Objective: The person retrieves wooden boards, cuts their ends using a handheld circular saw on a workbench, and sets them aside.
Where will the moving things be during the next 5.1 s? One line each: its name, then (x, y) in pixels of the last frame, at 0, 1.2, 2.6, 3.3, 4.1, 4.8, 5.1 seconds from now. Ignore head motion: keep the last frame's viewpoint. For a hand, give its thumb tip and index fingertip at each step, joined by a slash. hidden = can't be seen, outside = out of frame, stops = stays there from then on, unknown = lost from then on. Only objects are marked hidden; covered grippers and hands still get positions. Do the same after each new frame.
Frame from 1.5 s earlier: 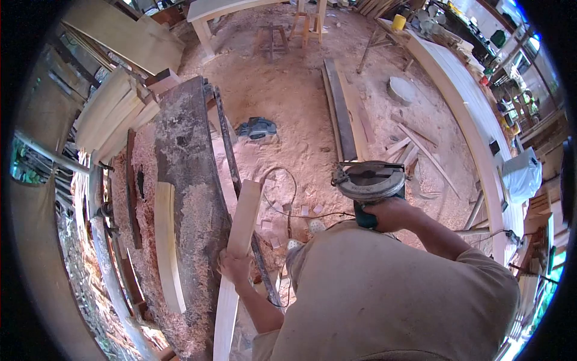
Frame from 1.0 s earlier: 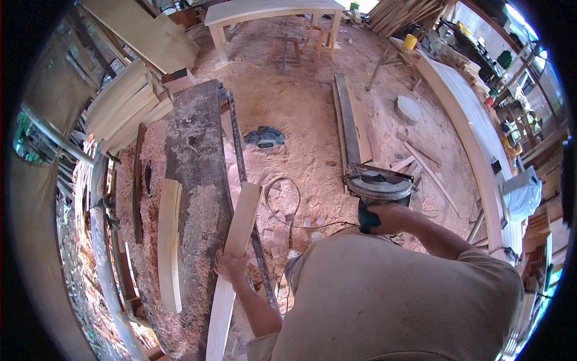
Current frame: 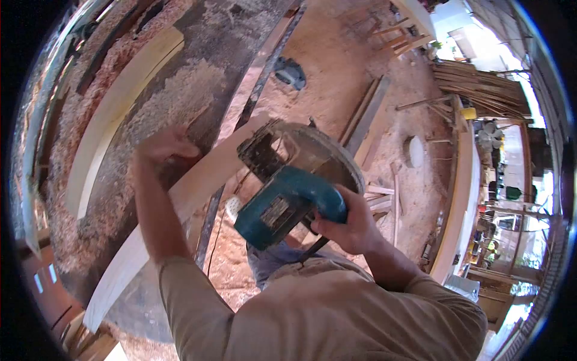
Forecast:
teal handheld circular saw: (298, 185) (286, 182) (271, 174) (276, 177) (270, 171) (267, 166) (272, 169)
left hand: (192, 156)/(187, 146) (186, 167)/(180, 154) (187, 169)/(183, 158) (191, 165)/(184, 152) (192, 164)/(185, 151) stops
right hand: (317, 220)/(315, 196) (297, 213)/(302, 202) (287, 208)/(297, 200) (294, 213)/(302, 204) (286, 208)/(294, 197) (286, 205)/(291, 192) (290, 208)/(294, 197)

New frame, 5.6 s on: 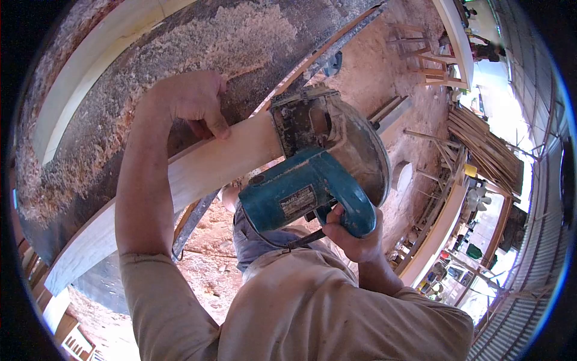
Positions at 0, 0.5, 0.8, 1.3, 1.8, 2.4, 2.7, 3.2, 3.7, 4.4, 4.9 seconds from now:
teal handheld circular saw: (316, 170) (317, 162) (317, 159) (313, 157) (311, 153) (312, 147) (310, 145) (308, 141) (320, 150) (460, 124) outside
long pale wooden board: (176, 183) (177, 181) (176, 181) (175, 182) (176, 182) (175, 182) (175, 182) (176, 183) (177, 181) (151, 206) (163, 200)
left hand: (220, 134)/(215, 117) (221, 136)/(218, 111) (221, 135)/(218, 112) (220, 135)/(215, 114) (218, 133)/(217, 111) (220, 134)/(218, 114) (221, 134)/(217, 117) (219, 134)/(215, 116) (218, 133)/(217, 115) (219, 135)/(206, 129) (277, 126)/(250, 142)
right hand: (326, 226)/(336, 214) (328, 222)/(335, 209) (325, 218)/(336, 206) (323, 216)/(334, 205) (322, 212)/(332, 200) (321, 207)/(332, 191) (320, 204)/(331, 189) (319, 197)/(330, 183) (328, 193)/(337, 170) (455, 142)/(460, 122) (426, 4)/outside

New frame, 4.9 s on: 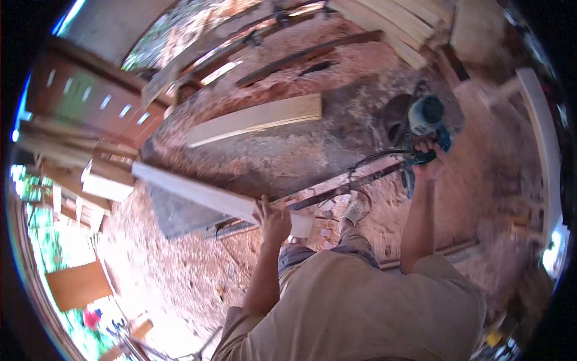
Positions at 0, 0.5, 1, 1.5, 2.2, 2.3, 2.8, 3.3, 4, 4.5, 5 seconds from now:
teal handheld circular saw: (420, 125) (405, 107) (412, 107) stops
long pale wooden board: (225, 202) (225, 197) (231, 190) (293, 230) (404, 201) (406, 163) (493, 152) (496, 128) (476, 55) (429, 33) (425, 28)
left hand: (289, 208)/(277, 209) (250, 207)/(245, 210) (252, 208)/(262, 204) (277, 240)/(298, 225) (471, 251)/(471, 234) (490, 233)/(491, 214) (523, 157)/(522, 164) (507, 108)/(509, 115) (465, 39)/(466, 42) (420, 20)/(422, 25) (437, 26)/(438, 32)
right hand: (436, 144)/(433, 138) (412, 127)/(406, 130) (335, 245)/(332, 247) (388, 268)/(390, 256) (480, 251)/(474, 249) (471, 249)/(465, 245) (514, 262)/(508, 258) (541, 199)/(538, 199) (525, 72)/(523, 72) (468, 21)/(466, 22) (459, 21)/(458, 26)

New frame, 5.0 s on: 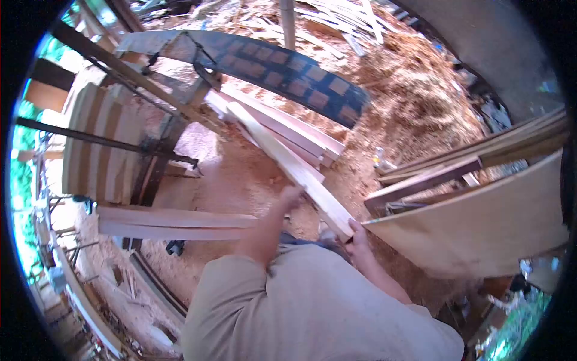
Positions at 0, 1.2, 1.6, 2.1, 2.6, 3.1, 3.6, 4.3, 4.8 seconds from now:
long pale wooden board: (296, 169) (267, 138) (267, 138) (267, 138) (267, 138) hidden hidden hidden hidden
long pinkish wooden board: (171, 231) (171, 231) (171, 231) (153, 248) (141, 261) (91, 299) (95, 273) (90, 234) (85, 179)
left hand: (304, 184)/(302, 190) (262, 316)/(261, 318) (254, 334)/(256, 336) (210, 329)/(216, 330) (167, 331)/(172, 334) (142, 288)/(148, 289) (100, 277)/(100, 270) (79, 236)/(83, 231) (69, 167)/(73, 165)
right hand: (349, 216)/(343, 216) (283, 256)/(284, 254) (217, 261)/(220, 257) (109, 234)/(99, 223) (112, 249)/(107, 241) (84, 307)/(73, 293) (66, 295)/(62, 274) (75, 221)/(81, 225) (105, 237)/(108, 235)

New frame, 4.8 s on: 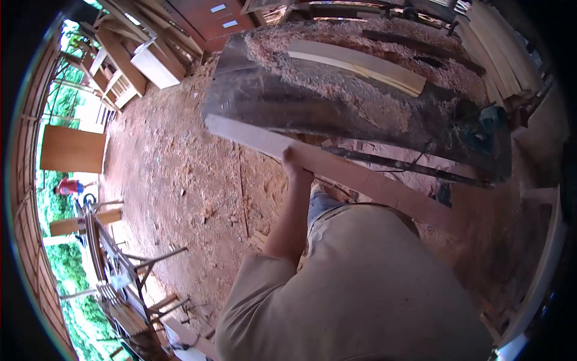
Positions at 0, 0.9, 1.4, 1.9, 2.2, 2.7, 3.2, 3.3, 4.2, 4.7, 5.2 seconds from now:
teal handheld circular saw: (481, 126) (482, 126) (451, 155) (372, 184) (365, 177) (347, 180) (350, 171) (351, 171) (353, 173) (353, 171) (355, 166)
long pinkish wooden board: (329, 166) (314, 118) (305, 115) (301, 115) (312, 122) (319, 127) stops
left hand: (286, 146)/(298, 140) (363, 133)/(351, 122) (342, 132)/(346, 127) (331, 142)/(343, 127) (343, 131)/(353, 124) (351, 124)/(356, 119) stops
right hand: (464, 210)/(457, 209) (486, 140)/(484, 137) (462, 175)/(467, 169) (362, 209)/(378, 210) (346, 201)/(360, 202) (323, 199)/(336, 198) (332, 191)/(340, 194) (332, 191)/(340, 193) (333, 193)/(341, 195) (333, 191)/(341, 193) (333, 182)/(342, 191)

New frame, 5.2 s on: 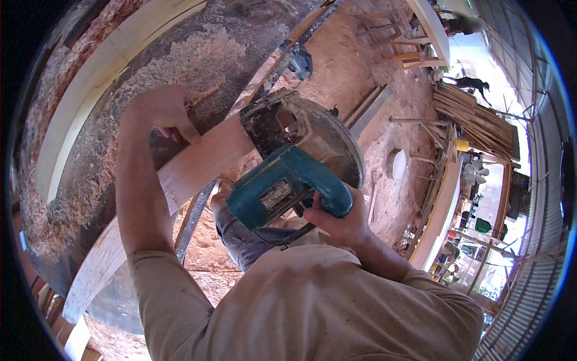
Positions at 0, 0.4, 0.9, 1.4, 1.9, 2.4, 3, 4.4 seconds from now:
teal handheld circular saw: (296, 168) (294, 164) (291, 160) (287, 158) (286, 156) (287, 155) (284, 152) (277, 143)
left hand: (191, 138)/(183, 124) (192, 137)/(187, 120) (192, 139)/(188, 120) (190, 139)/(184, 125) (188, 138)/(184, 123) (188, 137)/(186, 121) (187, 139)/(193, 118) (188, 138)/(195, 119)
right hand: (306, 213)/(316, 199) (305, 208)/(314, 196) (303, 204)/(312, 191) (303, 205)/(311, 196) (304, 206)/(313, 194) (304, 204)/(312, 192) (301, 200)/(309, 186) (297, 189)/(306, 178)

